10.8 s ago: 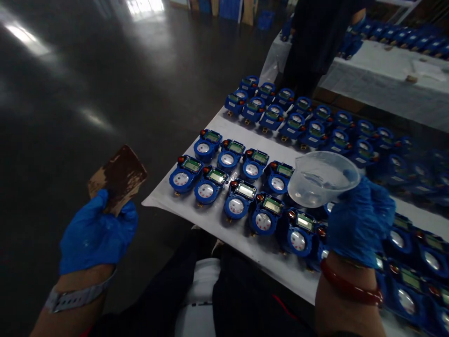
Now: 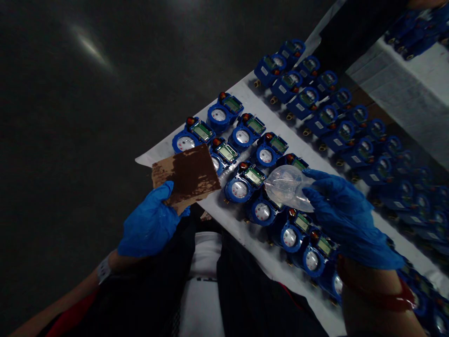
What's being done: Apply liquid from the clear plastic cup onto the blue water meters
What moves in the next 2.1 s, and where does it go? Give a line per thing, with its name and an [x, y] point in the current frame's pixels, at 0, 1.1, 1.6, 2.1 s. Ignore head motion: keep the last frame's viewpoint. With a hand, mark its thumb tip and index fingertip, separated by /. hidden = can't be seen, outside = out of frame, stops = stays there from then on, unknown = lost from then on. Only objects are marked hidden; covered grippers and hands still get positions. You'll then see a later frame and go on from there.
right hand: [302, 189]/[305, 191] [307, 191]/[309, 193] [309, 187]/[310, 187] [312, 187]/[314, 188]

